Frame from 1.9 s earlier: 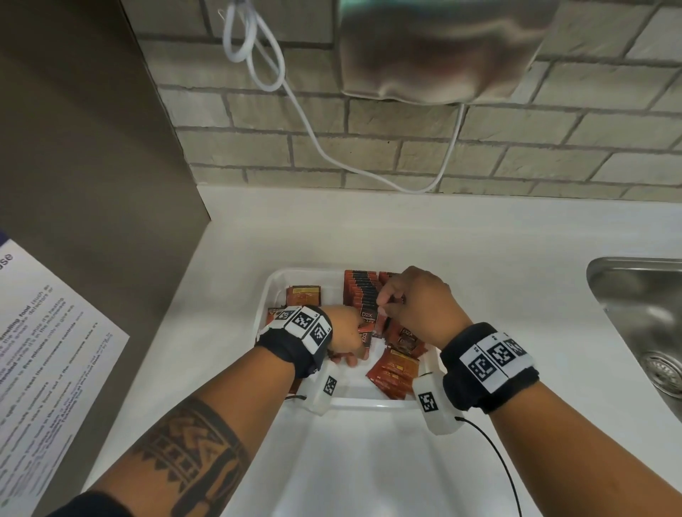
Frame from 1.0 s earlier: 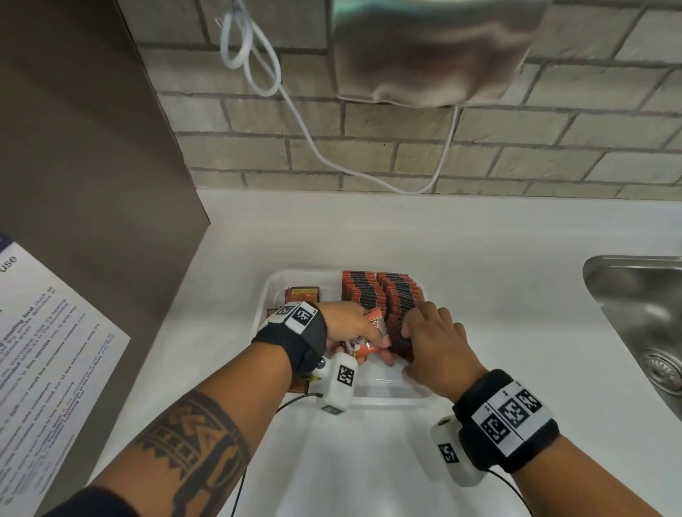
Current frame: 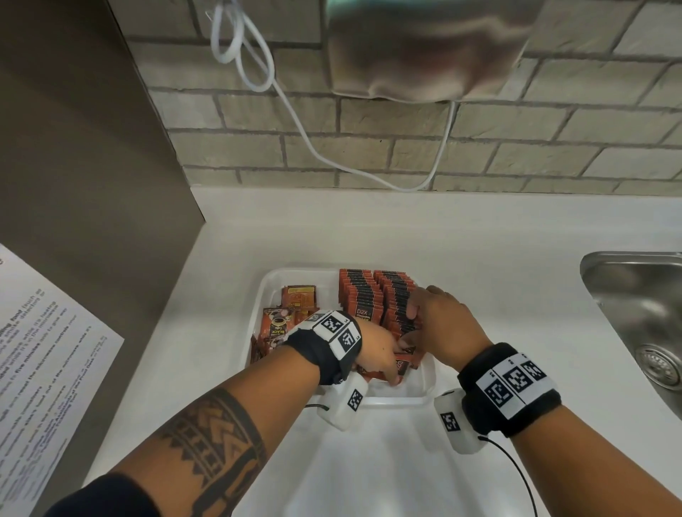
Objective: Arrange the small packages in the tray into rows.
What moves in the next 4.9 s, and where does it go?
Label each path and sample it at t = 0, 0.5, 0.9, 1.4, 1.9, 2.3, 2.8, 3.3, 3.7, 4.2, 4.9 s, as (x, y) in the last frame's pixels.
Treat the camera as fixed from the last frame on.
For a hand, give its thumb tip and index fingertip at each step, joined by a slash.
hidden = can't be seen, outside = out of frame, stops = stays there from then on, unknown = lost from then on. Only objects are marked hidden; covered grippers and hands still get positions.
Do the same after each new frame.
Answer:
small bunch of orange coffee sachets: (396, 366) (396, 370) (380, 348) (340, 290) (359, 336) (361, 335) (349, 305) (331, 320) (361, 334) (364, 333) (358, 315)
orange and black coffee sachet: hidden hidden hidden (357, 285) (362, 317) (365, 317) hidden hidden hidden hidden hidden
orange and black coffee sachet: hidden hidden hidden hidden hidden hidden (352, 305) (362, 308) (368, 321) hidden hidden
left hand: (401, 375)/(385, 371) (400, 386)/(382, 379) (384, 367)/(376, 366) (351, 317)/(345, 314) (358, 358)/(348, 355) (360, 356)/(352, 353) (363, 333)/(363, 328) (335, 335)/(324, 326) (367, 352)/(350, 355) (371, 351)/(354, 353) (358, 341)/(358, 345)
right hand: (402, 339)/(411, 315) (405, 350)/(411, 322) (400, 311)/(406, 306) (372, 272)/(370, 274) (369, 309)/(367, 316) (372, 309)/(369, 312) (367, 306)/(365, 301) (378, 293)/(372, 297) (370, 311)/(370, 318) (373, 308)/(370, 315) (370, 309)/(367, 310)

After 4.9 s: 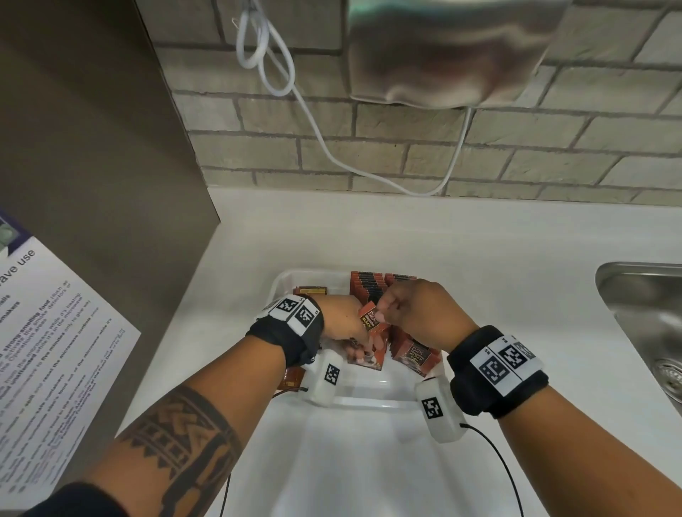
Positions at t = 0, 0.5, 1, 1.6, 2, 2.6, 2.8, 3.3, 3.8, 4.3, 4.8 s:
orange coffee sachet: hidden hidden hidden hidden hidden (393, 376) (396, 376) (396, 357) (403, 357) (410, 357) (417, 356)
orange and black coffee sachet: (370, 318) (388, 294) (390, 294) (378, 328) (379, 328) hidden hidden hidden hidden hidden hidden
left hand: (368, 343)/(369, 347) (375, 358)/(377, 357) (383, 358)/(379, 343) (379, 364)/(377, 348) (381, 368)/(377, 344) (379, 362)/(372, 354) (378, 367)/(380, 357) (373, 360)/(385, 361) (405, 381)/(414, 364) (408, 375)/(419, 358) (406, 378)/(414, 372)
right hand: (381, 312)/(379, 312) (406, 285)/(400, 287) (411, 281)/(403, 284) (388, 311)/(387, 319) (385, 317)/(380, 320) (399, 347)/(405, 347) (412, 346)/(412, 347) (398, 378)/(407, 363) (415, 340)/(417, 337) (422, 344)/(422, 334) (423, 342)/(421, 330)

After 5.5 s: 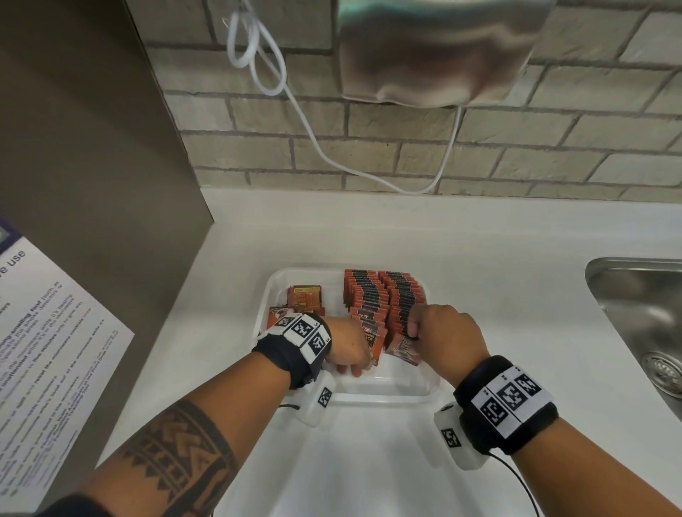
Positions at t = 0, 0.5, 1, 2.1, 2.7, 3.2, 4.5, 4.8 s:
left hand: (369, 368)/(364, 372) (374, 357)/(368, 354) (376, 349)/(373, 352) (376, 353)/(372, 344) (379, 356)/(370, 348) (369, 358)/(355, 362) (357, 356)/(346, 355) (353, 357)/(346, 355)
right hand: (417, 333)/(413, 330) (416, 330)/(412, 329) (414, 333)/(411, 329) (411, 332)/(409, 327) (408, 332)/(407, 325) (402, 331)/(405, 327) (364, 368)/(371, 368) (359, 368)/(371, 366)

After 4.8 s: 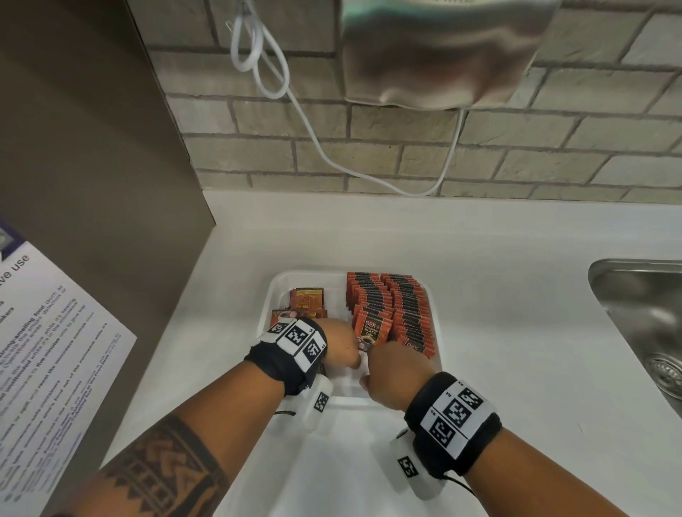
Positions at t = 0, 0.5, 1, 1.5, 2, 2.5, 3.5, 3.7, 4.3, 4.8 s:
stack of orange and yellow sachets: (307, 300) (307, 300) (307, 300) (307, 300) (303, 300) (299, 300) (299, 286) (308, 269) (328, 246) (341, 282)
left hand: (356, 360)/(349, 358) (363, 357)/(363, 352) (365, 351)/(368, 348) (363, 345)/(366, 348) (325, 320)/(326, 331) (280, 347)/(278, 325) (279, 346)/(282, 323) (282, 345)/(282, 327) (283, 275)/(283, 282) (340, 263)/(357, 265)
right hand: (362, 372)/(374, 369) (370, 366)/(372, 365) (365, 361)/(370, 354) (364, 362)/(371, 348) (359, 361)/(357, 360) (296, 299)/(313, 301) (296, 291)/(299, 291) (304, 262)/(312, 262) (330, 234)/(331, 237) (337, 268)/(333, 269)

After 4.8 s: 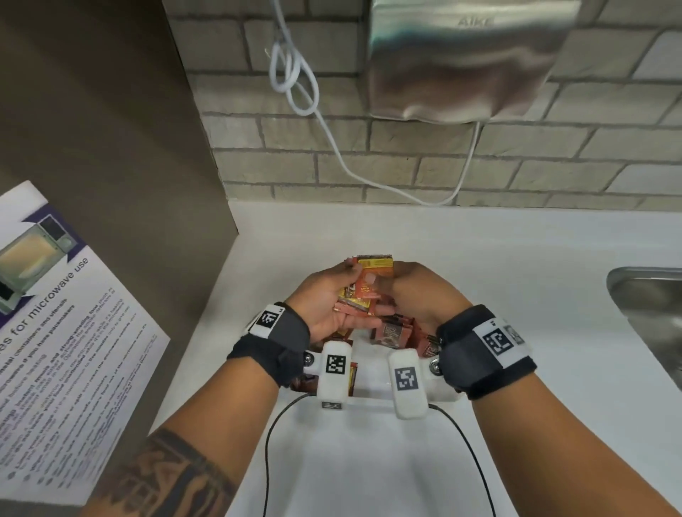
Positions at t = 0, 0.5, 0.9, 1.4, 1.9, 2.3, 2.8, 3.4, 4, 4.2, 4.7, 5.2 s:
stack of orange and yellow sachets: (365, 286) (364, 281) (373, 286) (358, 270) (367, 273) (367, 267) (360, 270) (357, 271) (362, 275) (370, 270) (373, 279) (383, 286)
left hand: (365, 267)/(380, 270) (357, 262)/(372, 259) (376, 275)/(376, 261) (361, 262)/(366, 248) (364, 271)/(374, 266) (363, 265)/(367, 249) (368, 263)/(365, 256) (357, 261)/(358, 252) (376, 276)/(369, 264) (369, 271)/(368, 260) (352, 287)/(366, 265) (360, 278)/(380, 253)
right hand: (362, 273)/(357, 274) (391, 275)/(391, 267) (387, 273)/(397, 262) (374, 273)/(384, 258) (383, 265)/(380, 253) (397, 251)/(387, 234) (370, 261)/(375, 256) (379, 260)/(386, 253) (375, 255)/(385, 237) (386, 254)/(392, 230) (368, 277)/(369, 266) (367, 291)/(358, 279)

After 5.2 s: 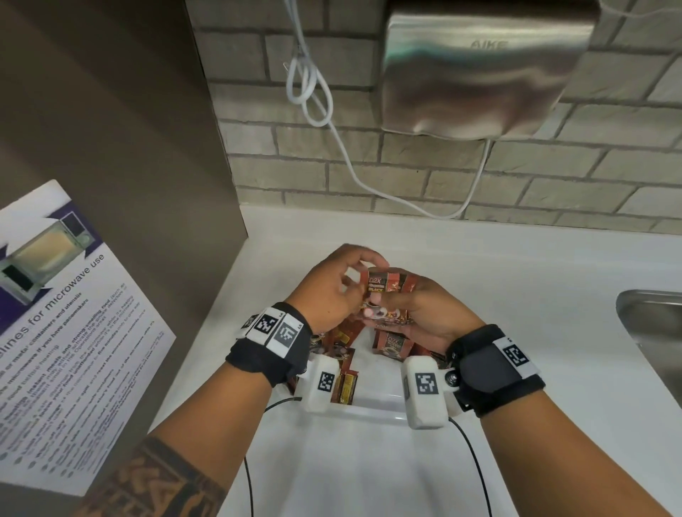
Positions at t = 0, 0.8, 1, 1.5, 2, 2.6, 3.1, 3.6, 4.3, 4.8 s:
stack of orange and yellow sachets: (387, 296) (362, 277) (363, 278) (372, 281) (346, 314) (389, 358) (390, 356) (381, 321) (378, 346) (393, 357)
orange and black coffee sachet: hidden hidden hidden (378, 282) (393, 326) (398, 343) (400, 348) hidden hidden hidden
left hand: (364, 287)/(386, 264) (374, 260)/(371, 247) (375, 266)/(386, 256) (395, 305)/(389, 272) (348, 326)/(346, 325) (374, 376)/(368, 376) (376, 375)/(371, 377) (390, 350)/(390, 336) (376, 366)/(368, 359) (388, 381)/(372, 380)
right hand: (371, 300)/(363, 288) (368, 279)/(366, 267) (375, 274)/(382, 259) (388, 276)/(391, 267) (409, 310)/(403, 313) (402, 337)/(398, 339) (402, 333)/(401, 333) (400, 323)/(400, 319) (410, 335)/(402, 341) (407, 339)/(400, 341)

